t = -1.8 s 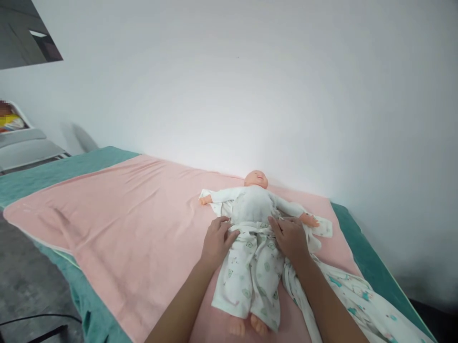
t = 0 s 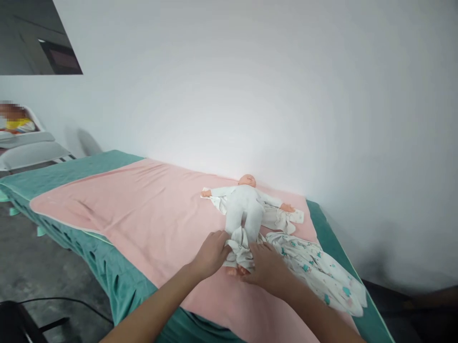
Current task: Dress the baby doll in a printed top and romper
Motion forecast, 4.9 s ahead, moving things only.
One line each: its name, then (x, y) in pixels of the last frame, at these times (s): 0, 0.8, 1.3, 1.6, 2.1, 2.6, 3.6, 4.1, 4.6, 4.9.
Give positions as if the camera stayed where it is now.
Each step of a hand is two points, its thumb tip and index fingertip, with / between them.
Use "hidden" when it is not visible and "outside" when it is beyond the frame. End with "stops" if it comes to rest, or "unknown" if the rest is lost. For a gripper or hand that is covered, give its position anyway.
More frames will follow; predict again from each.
baby doll with white cloth body: (245, 202) (245, 202) (245, 202) (245, 202) (245, 202) (245, 202) (245, 202) (249, 210) (218, 192) (185, 186)
white baby pants with olive green print: (240, 252) outside hidden hidden hidden (176, 261) (194, 227) (192, 217) stops
left hand: (228, 244)/(231, 245) (213, 304)/(210, 283) (200, 179)/(211, 178) (168, 201)/(132, 186) (241, 137)/(174, 166) (246, 187)/(223, 142) (217, 228)/(217, 215) (229, 214)/(227, 211) (198, 187)/(204, 190) (173, 184)/(179, 190)
right hand: (242, 271)/(249, 258) outside/(270, 313) (266, 244)/(284, 233) unknown

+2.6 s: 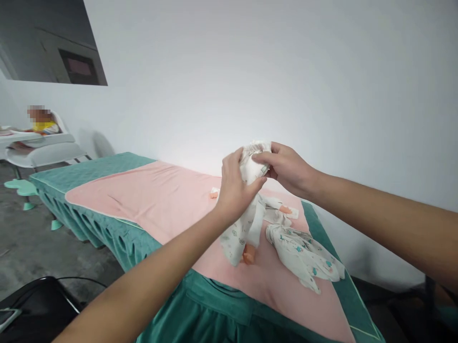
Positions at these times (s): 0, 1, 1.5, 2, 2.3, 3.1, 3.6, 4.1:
baby doll with white cloth body: (255, 219) (255, 219) (252, 208) (226, 192) (197, 186) stops
white baby pants with olive green print: (245, 195) (211, 215) (211, 207) (211, 207) (211, 207) (212, 216) (222, 216) (227, 223)
white baby top with olive green print: (276, 214) (276, 214) (276, 214) (276, 214) (276, 214) (249, 206) (260, 207) (260, 208)
left hand: (261, 178)/(247, 152) (228, 219)/(227, 209) (238, 207)/(235, 206) (212, 185)/(215, 188) (190, 182)/(193, 188) (211, 222)/(224, 215) (243, 225)/(245, 220) (243, 240)/(243, 243)
right hand: (252, 157)/(254, 155) (241, 202)/(244, 207) (249, 186)/(255, 187) (229, 174)/(232, 178) (209, 172)/(212, 175) (244, 215)/(247, 203) (246, 205)/(248, 206) (244, 204)/(246, 205)

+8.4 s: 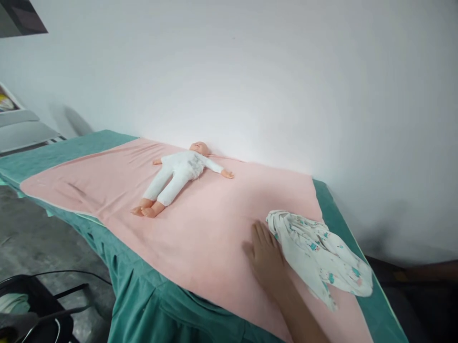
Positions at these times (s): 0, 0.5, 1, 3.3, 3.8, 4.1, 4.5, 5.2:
white baby pants with teal print: (326, 255) (326, 255) (326, 259) hidden (221, 249) (225, 254) (254, 262) (332, 236)
white baby top with teal print: (283, 226) (283, 226) (283, 226) (248, 198) (244, 206) stops
right hand: (247, 243)/(252, 222) (303, 270)/(305, 250) (356, 281)/(354, 258) (261, 162)/(256, 164) (240, 263)/(239, 228) (271, 259)/(255, 242) (278, 272)/(263, 240) (335, 219)/(321, 211)

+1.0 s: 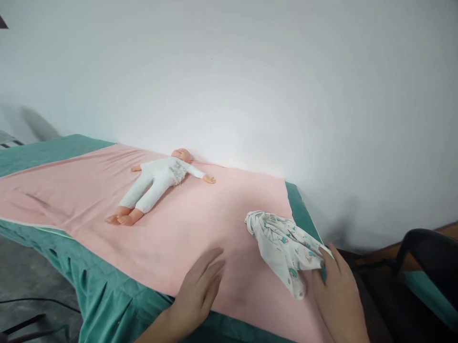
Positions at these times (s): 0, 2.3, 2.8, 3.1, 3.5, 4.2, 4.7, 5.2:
white baby pants with teal print: (290, 248) hidden (199, 248) (203, 253) (226, 254) (280, 223) (281, 221) (292, 190)
white baby top with teal print: (258, 225) (225, 200) (220, 206) stops
right hand: (309, 262)/(309, 244) (236, 167)/(232, 168) (216, 259)/(217, 228) (244, 252)/(230, 239) (247, 260)/(235, 234) (280, 208)/(274, 205) (290, 169)/(290, 164) (295, 198)/(293, 192)

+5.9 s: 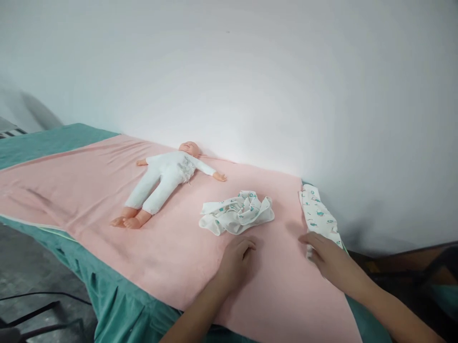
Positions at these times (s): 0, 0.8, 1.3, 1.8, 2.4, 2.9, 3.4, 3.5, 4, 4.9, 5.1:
white baby top with teal print: (237, 212) (249, 221) (299, 317) (290, 233) (248, 260) (240, 252) (242, 224) (243, 219) (243, 219) (243, 213) (244, 211)
left hand: (248, 250)/(256, 251) (239, 205)/(237, 201) (295, 223)/(260, 228) (230, 193)/(235, 187) (219, 211)/(224, 205) (236, 219)/(233, 205) (237, 195)/(236, 185) stops
right hand: (314, 249)/(298, 242) (255, 170)/(248, 173) (326, 185)/(294, 191) (344, 211)/(331, 218) (286, 230)/(278, 224) (251, 223)/(262, 214) (255, 199)/(263, 192) (255, 196)/(263, 189) (253, 197)/(256, 191) (252, 196)/(258, 188) (249, 199)/(260, 192)

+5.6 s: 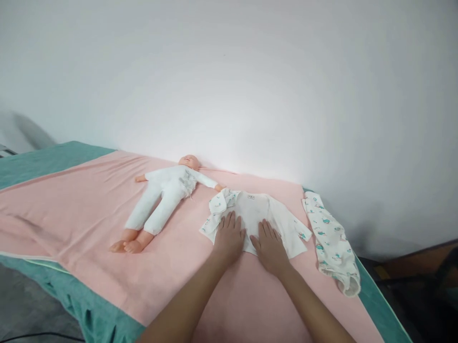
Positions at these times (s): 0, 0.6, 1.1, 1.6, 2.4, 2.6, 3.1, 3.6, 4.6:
left hand: (243, 229)/(241, 216) (211, 209)/(215, 199) (209, 203)/(213, 199) (218, 197)/(222, 190) (215, 235)/(225, 222) (214, 231)/(222, 223) (242, 242)/(249, 237) (236, 236)/(234, 242) (226, 233)/(232, 233)
right hand: (253, 235)/(259, 221) (230, 193)/(236, 192) (233, 195)/(231, 189) (240, 197)/(238, 190) unknown

